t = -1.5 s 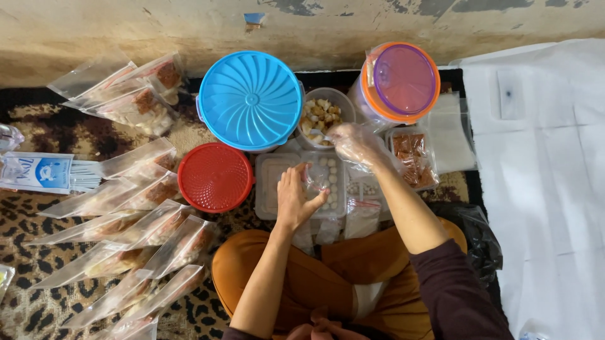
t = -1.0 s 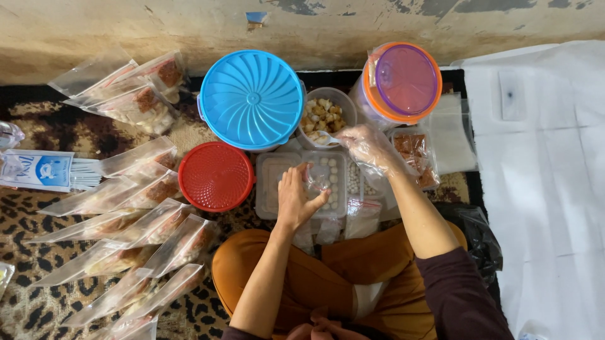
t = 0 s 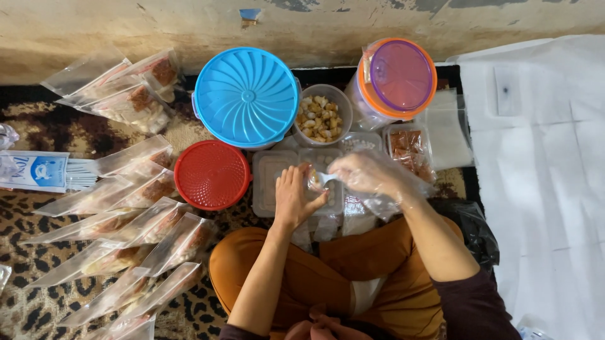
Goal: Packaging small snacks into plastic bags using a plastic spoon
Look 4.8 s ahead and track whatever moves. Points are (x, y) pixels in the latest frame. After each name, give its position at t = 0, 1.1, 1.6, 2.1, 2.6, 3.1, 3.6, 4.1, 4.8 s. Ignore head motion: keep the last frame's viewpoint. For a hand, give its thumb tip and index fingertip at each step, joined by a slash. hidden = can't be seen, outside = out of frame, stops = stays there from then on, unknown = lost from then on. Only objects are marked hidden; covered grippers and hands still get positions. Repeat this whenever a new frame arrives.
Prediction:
white plastic spoon: (330, 177) (341, 176) (344, 171) (356, 173) (348, 175) (343, 174) (357, 173) (348, 172) (339, 177)
small clear zip bag for snacks: (315, 181) (321, 176) (323, 170) (322, 169) (326, 169) (324, 167) (322, 170) stops
left hand: (329, 196)/(310, 166) (296, 168)/(311, 165) (310, 173)/(319, 169) (309, 174)/(315, 166) (321, 184)/(321, 170) (317, 178)/(313, 167) stops
right hand: (335, 174)/(329, 173) (355, 173)/(348, 166) (363, 174)/(359, 172) (384, 179)/(378, 179) (372, 177)/(367, 176) (366, 179)/(360, 179) (380, 181)/(374, 178) (373, 180)/(365, 177) (363, 179)/(357, 176)

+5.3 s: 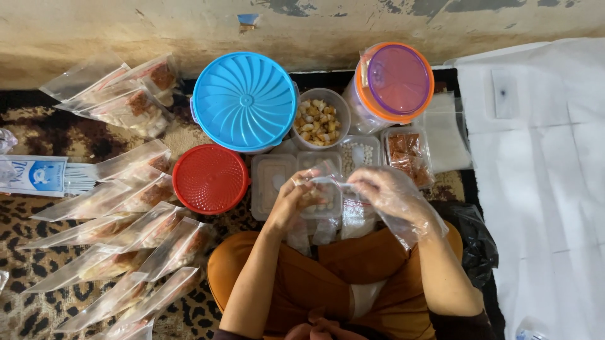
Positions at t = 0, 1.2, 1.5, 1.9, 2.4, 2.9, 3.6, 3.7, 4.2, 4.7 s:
white plastic spoon: (336, 182) (324, 131) (327, 131) (311, 135) (321, 138) (335, 152) (334, 146) (344, 131) (375, 103) (370, 115)
small clear zip bag for snacks: (316, 182) (298, 175) (297, 169) (294, 165) (296, 166) (301, 170) (303, 166) (302, 166) (298, 170) (293, 167)
left hand: (312, 181)/(317, 172) (294, 182)/(278, 162) (295, 180)/(281, 159) (296, 180)/(276, 159) (282, 166)/(289, 164) (271, 165)/(296, 166) (273, 166)/(303, 164) (269, 167)/(301, 164) (303, 178)/(300, 171) (298, 174)/(292, 166)
right hand: (355, 186)/(350, 185) (336, 139)/(332, 135) (343, 136)/(340, 136) (331, 141)/(326, 142) (332, 142)/(328, 139) (357, 153)/(350, 153) (356, 152)/(350, 150) (367, 143)/(359, 134) (380, 123)/(389, 115) (385, 124)/(387, 119)

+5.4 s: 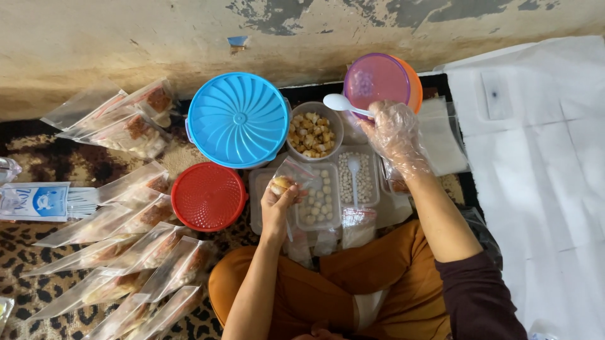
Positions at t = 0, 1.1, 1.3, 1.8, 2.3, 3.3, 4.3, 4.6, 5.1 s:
white plastic spoon: (350, 107) (314, 179) (311, 170) (317, 134) (313, 127) (325, 148) stops
small clear zip bag for snacks: (290, 178) (270, 179) (271, 179) (274, 179) (289, 176) (340, 244) (357, 296) (364, 302) (365, 300)
round translucent purple lid: (376, 86) (314, 130) stops
left hand: (294, 186)/(288, 178) (273, 184)/(268, 180) (274, 185)/(269, 181) (276, 184)/(273, 180) (288, 190)/(288, 178) (337, 264)/(333, 253) (368, 312)/(353, 288) (373, 318)/(359, 287) (372, 315)/(360, 286)
right hand: (361, 124)/(374, 118) (318, 157)/(323, 154) (314, 151)/(310, 138) (330, 138)/(335, 118) (321, 153)/(324, 130) (355, 246)/(354, 255) (373, 297)/(378, 301) (384, 296)/(390, 301) (386, 304)/(393, 313)

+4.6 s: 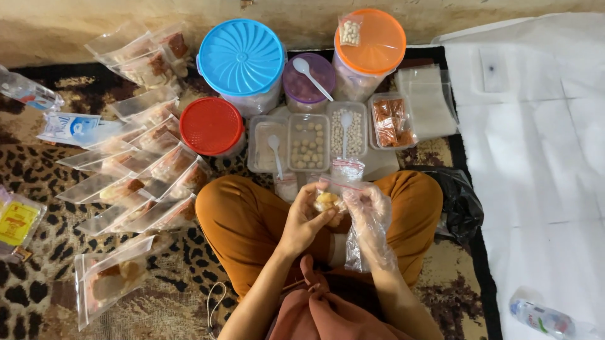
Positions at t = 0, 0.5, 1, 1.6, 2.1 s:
left hand: (335, 211)/(326, 185) (336, 212)/(329, 190) (325, 208)/(320, 194) (312, 196)/(319, 190) (314, 194)/(314, 196)
right hand: (346, 193)/(352, 200) (342, 187)/(349, 198) (336, 192)/(342, 200) (331, 196)/(338, 199) (328, 195)/(331, 200)

